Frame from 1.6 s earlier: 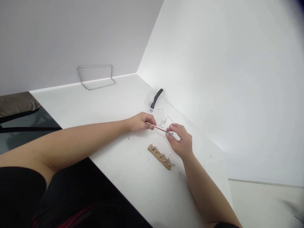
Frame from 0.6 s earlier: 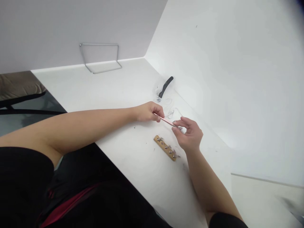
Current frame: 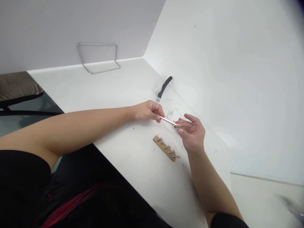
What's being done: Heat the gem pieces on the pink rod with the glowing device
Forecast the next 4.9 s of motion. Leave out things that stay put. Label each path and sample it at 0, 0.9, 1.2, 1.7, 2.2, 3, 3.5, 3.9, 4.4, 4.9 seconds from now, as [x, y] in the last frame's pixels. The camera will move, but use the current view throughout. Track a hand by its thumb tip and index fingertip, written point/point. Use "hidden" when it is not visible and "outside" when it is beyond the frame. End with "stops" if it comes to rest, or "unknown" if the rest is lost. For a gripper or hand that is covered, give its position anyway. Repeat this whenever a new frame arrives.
pink metal rod: [165, 120] [162, 110] stops
gem piece on small metal stand: [179, 126] [162, 142] stops
left hand: [158, 119]/[163, 118] [156, 110]/[160, 109] stops
right hand: [177, 128]/[185, 115] [165, 142]/[165, 125] [165, 142]/[163, 125] [165, 142]/[161, 127] [166, 142]/[161, 128] [172, 149]/[170, 130] [168, 146]/[166, 132] [168, 146]/[165, 133] [170, 146]/[166, 134] [171, 145]/[168, 133]

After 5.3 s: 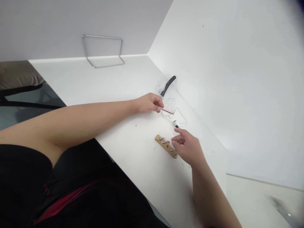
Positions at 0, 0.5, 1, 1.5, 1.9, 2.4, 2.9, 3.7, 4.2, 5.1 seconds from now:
pink metal rod: [164, 110] [169, 113] [169, 116] [168, 113] [165, 110] [166, 113] [163, 115] [161, 114] stops
white UV lamp pen: [177, 127] [177, 127] [177, 127] [177, 127] [183, 127] [187, 130] [186, 133] stops
gem piece on small metal stand: [171, 141] [188, 124] [182, 122] [184, 118] [180, 114] [178, 118] [174, 122] [170, 120] stops
left hand: [158, 110]/[163, 109] [164, 114]/[167, 114] [164, 116]/[167, 117] [164, 113]/[166, 113] [164, 111]/[163, 111] [163, 112]/[162, 113] [162, 114]/[160, 115] [159, 113]/[158, 112] stops
right hand: [175, 140]/[174, 130] [192, 123]/[199, 118] [182, 122]/[188, 117] [189, 128]/[196, 121] [181, 129]/[182, 125] [185, 131]/[185, 126] [186, 137]/[186, 129] stops

